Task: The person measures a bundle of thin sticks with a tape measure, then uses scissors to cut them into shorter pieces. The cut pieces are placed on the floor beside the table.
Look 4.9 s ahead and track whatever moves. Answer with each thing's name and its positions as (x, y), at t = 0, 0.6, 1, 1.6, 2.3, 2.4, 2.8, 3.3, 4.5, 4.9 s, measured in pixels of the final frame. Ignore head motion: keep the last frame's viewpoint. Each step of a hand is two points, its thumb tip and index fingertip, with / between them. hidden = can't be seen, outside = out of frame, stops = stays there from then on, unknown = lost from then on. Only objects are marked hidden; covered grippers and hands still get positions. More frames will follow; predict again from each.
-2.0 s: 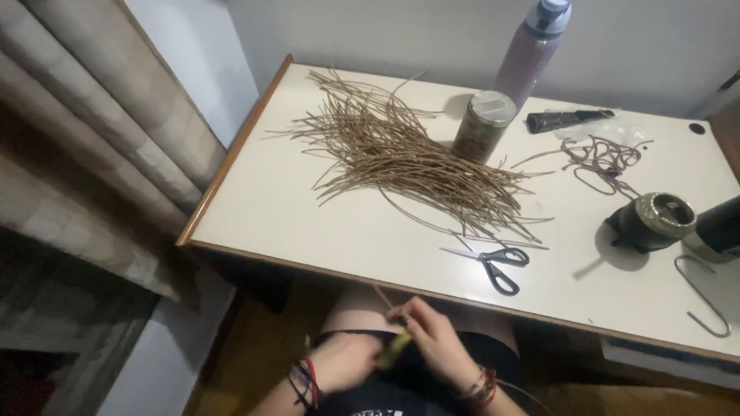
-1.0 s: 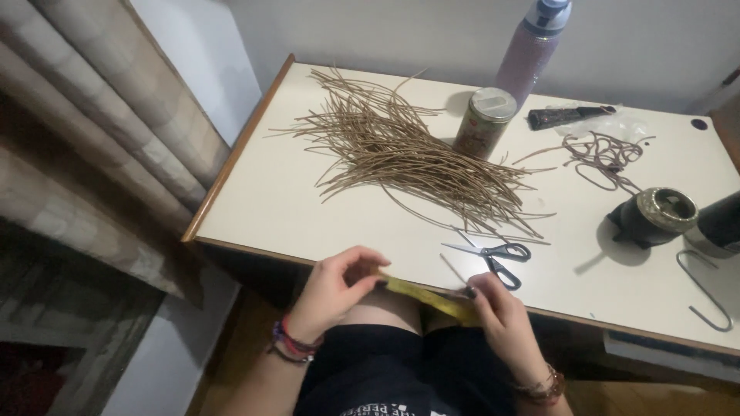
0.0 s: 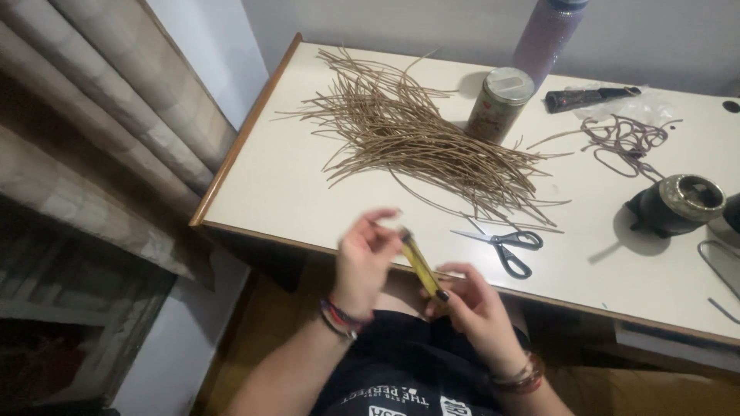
yellow tape measure: (421, 268) (393, 245) (385, 243) (373, 243) (365, 247) (361, 248) (350, 263) (352, 320) (409, 318) (409, 318)
black-handled scissors: (501, 245) (501, 245) (501, 245) (501, 245) (501, 245) (501, 245) (501, 245) (501, 245) (498, 277) (550, 222)
small bunch of thin brown sticks: (424, 265) (393, 243) (385, 242) (374, 241) (365, 244) (361, 245) (351, 260) (336, 289) (427, 290) (454, 275)
curved thin brown stick: (452, 211) (452, 211) (452, 211) (452, 211) (452, 211) (452, 211) (452, 211) (452, 211) (457, 240) (462, 209)
left hand: (405, 238)/(398, 213) (305, 168)/(296, 160) (287, 164)/(277, 156) (262, 168)/(251, 159) (248, 171)/(237, 162) (245, 175)/(233, 166) (233, 196)/(223, 190) (424, 319)/(417, 325) (411, 298)/(410, 309) (439, 280)/(449, 295)
right hand: (444, 292)/(439, 271) (476, 308)/(459, 309) (478, 309)/(460, 311) (482, 311)/(465, 314) (480, 316)/(460, 316) (475, 317)/(457, 317) (466, 320)/(447, 321) (441, 319)/(432, 323) (522, 302)/(510, 271) (555, 239)/(533, 223)

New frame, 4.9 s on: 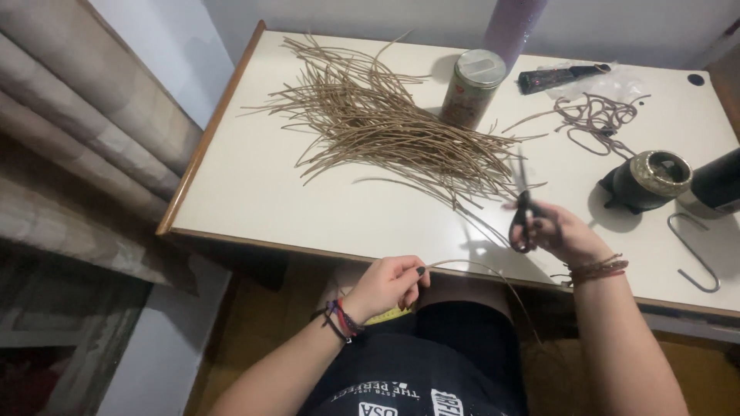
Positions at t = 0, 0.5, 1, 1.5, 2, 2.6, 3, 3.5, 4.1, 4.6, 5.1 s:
black-handled scissors: (525, 208) (470, 318) (437, 298) (462, 281) (443, 236) (443, 236) (443, 236) (443, 236) (443, 236) (447, 234) (459, 242)
small bunch of thin brown sticks: (432, 266) (427, 264) (423, 277) (413, 263) (388, 283) (407, 247) (417, 258) (377, 232) (411, 273) (406, 278) (390, 271)
long thin brown strand: hidden hidden hidden (439, 265) (428, 257) (423, 264) (426, 272) (381, 232) (433, 268) (475, 298) (463, 293)
left hand: (418, 272)/(428, 287) (418, 269)/(421, 284) (418, 281)/(427, 289) (406, 270)/(412, 287) (406, 255)/(414, 274) (411, 248)/(419, 238) (418, 253)/(425, 260) (310, 186)/(318, 179) (401, 275)/(393, 206) (405, 279)/(408, 281) (382, 270)/(386, 276)
right hand: (531, 223)/(509, 208) (467, 351)/(461, 330) (424, 330)/(422, 304) (445, 309)/(440, 287) (442, 258)/(430, 260) (429, 276)/(416, 275) (432, 276)/(416, 277) (451, 287)/(440, 287) (428, 282)/(425, 286) (473, 249)/(463, 223) (478, 263)/(482, 248)

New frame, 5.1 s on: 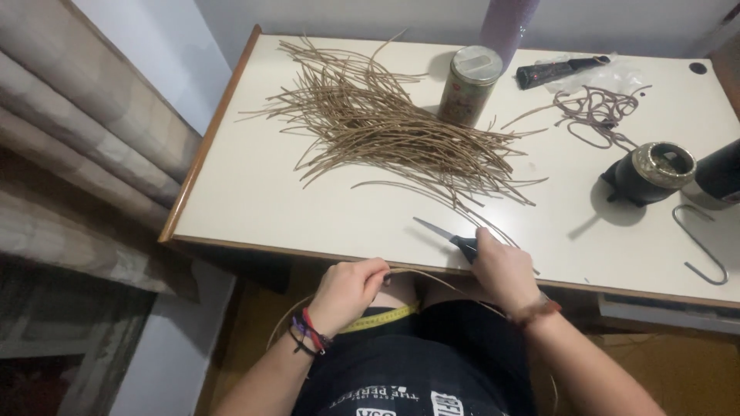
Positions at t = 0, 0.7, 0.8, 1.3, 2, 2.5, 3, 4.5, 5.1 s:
black-handled scissors: (460, 242) (431, 292) (432, 293) (450, 291) (447, 249) (447, 249) (447, 249) (453, 244) (449, 307)
small bunch of thin brown sticks: (391, 273) (322, 296) (321, 304) (401, 297) (354, 256) (381, 269) (392, 257) (395, 276) (405, 274)
long thin brown strand: (465, 294) (486, 302) (486, 300) (434, 272) (439, 208) (394, 269) (396, 261) (463, 293) (479, 292)
left hand: (383, 272)/(387, 278) (393, 282)/(398, 283) (397, 284)/(399, 286) (402, 292)/(398, 310) (357, 224)/(366, 235) (370, 227)/(386, 225) (380, 220)/(393, 225) (380, 280)/(387, 296) (392, 275)/(400, 290)
right hand: (481, 262)/(484, 247) (422, 316)/(412, 304) (420, 316)/(412, 304) (437, 316)/(434, 304) (459, 253)/(452, 275) (409, 294)/(404, 299) (409, 285)/(403, 287) (468, 261)/(469, 246) (446, 323)/(432, 328)

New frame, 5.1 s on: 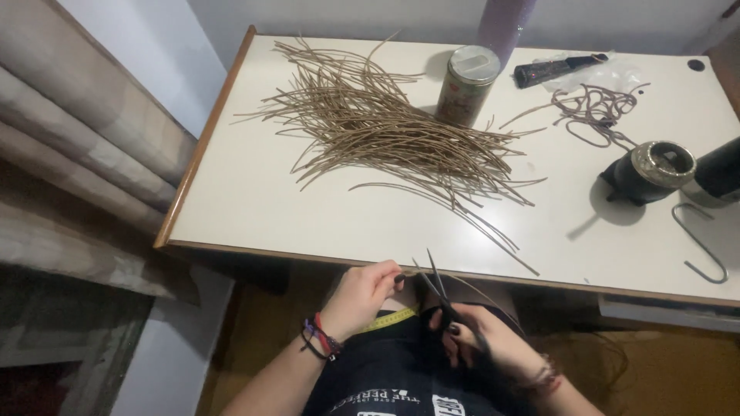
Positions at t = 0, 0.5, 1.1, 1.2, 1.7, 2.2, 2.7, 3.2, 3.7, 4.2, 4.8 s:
black-handled scissors: (449, 310) (429, 305) (453, 239) (454, 242) (454, 242) (454, 242) (454, 242) (454, 242) (461, 251) (431, 299) (434, 301)
small bunch of thin brown sticks: (404, 275) (407, 297) (400, 273) (396, 264) (386, 256) (390, 246) (351, 264) (330, 324) (385, 268) (404, 273) (407, 288)
long thin brown strand: (479, 292) (474, 299) (453, 280) (437, 264) (395, 266) (396, 256) (386, 279) (433, 287) (465, 306) (485, 308) (457, 291)
left hand: (390, 277)/(398, 292) (408, 298)/(418, 311) (401, 274)/(404, 293) (395, 266)/(397, 286) (375, 228)/(392, 227) (371, 191)/(377, 194) (245, 205)/(167, 191) (413, 294)/(408, 300) (374, 277)/(384, 286) (391, 278)/(398, 296) (404, 291)/(405, 310)
right hand: (446, 325)/(431, 329) (434, 335)/(415, 326) (476, 250)/(472, 239) (460, 257)/(453, 251) (411, 291)/(404, 295) (407, 274)/(407, 295) (436, 294)/(445, 304) (447, 265)/(452, 277) (464, 276)/(468, 251) (424, 320)/(416, 312) (436, 323)/(426, 326)

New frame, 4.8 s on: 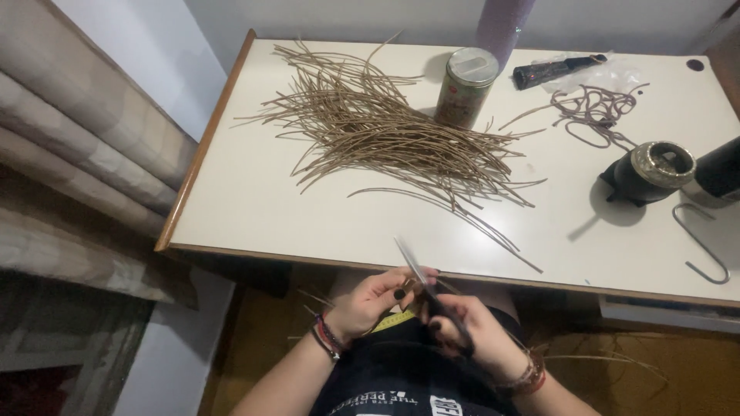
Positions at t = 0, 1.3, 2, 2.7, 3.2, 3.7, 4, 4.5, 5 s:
black-handled scissors: (432, 299) (453, 236) (453, 236) (453, 236) (453, 232) (466, 241) (464, 324) (439, 312) (446, 306)
small bunch of thin brown sticks: (406, 287) (396, 253) (386, 228) (335, 290) (404, 274) (405, 278) (411, 280) (418, 300) (422, 294)
long thin brown strand: (456, 290) (405, 257) (395, 240) (370, 287) (471, 300) (478, 308) (468, 299) (502, 332) (462, 302)
left hand: (402, 290)/(404, 309) (386, 222)/(405, 218) (358, 173)/(365, 170) (230, 254)/(183, 233) (406, 283)/(405, 284) (395, 282)/(397, 288) (403, 279)/(402, 296) (414, 299)/(410, 318) (427, 297)/(419, 314)
right hand: (434, 322)/(425, 325) (414, 288)/(419, 319) (415, 270)/(414, 292) (406, 289)/(416, 294) (478, 249)/(471, 226) (484, 262)/(490, 245) (472, 354)/(460, 356) (433, 337)/(414, 320) (437, 331)/(444, 336)

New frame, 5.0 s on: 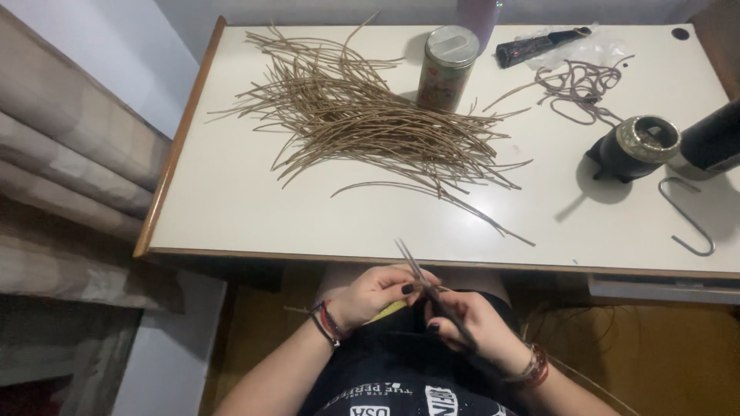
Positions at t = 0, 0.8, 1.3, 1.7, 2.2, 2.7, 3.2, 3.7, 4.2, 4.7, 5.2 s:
black-handled scissors: (435, 297) (451, 225) (455, 215) stops
small bunch of thin brown sticks: (410, 285) (384, 287) (449, 192) (459, 151) hidden hidden hidden hidden hidden hidden hidden
long thin brown strand: (451, 291) (472, 287) (506, 259) (644, 272) outside outside outside hidden hidden hidden hidden
tied bundle of long brown strands: (578, 327) (578, 327) (578, 327) (578, 327) (612, 395) outside outside outside outside outside outside
left hand: (415, 288)/(409, 306) (417, 268)/(417, 285) (447, 198)/(453, 197) (485, 154)/(489, 152) (569, 396)/(559, 379) outside/(605, 377) outside outside outside outside outside
right hand: (427, 322)/(434, 326) (475, 235)/(464, 215) (519, 280)/(504, 275) (656, 289)/(637, 283) outside outside outside outside outside outside outside

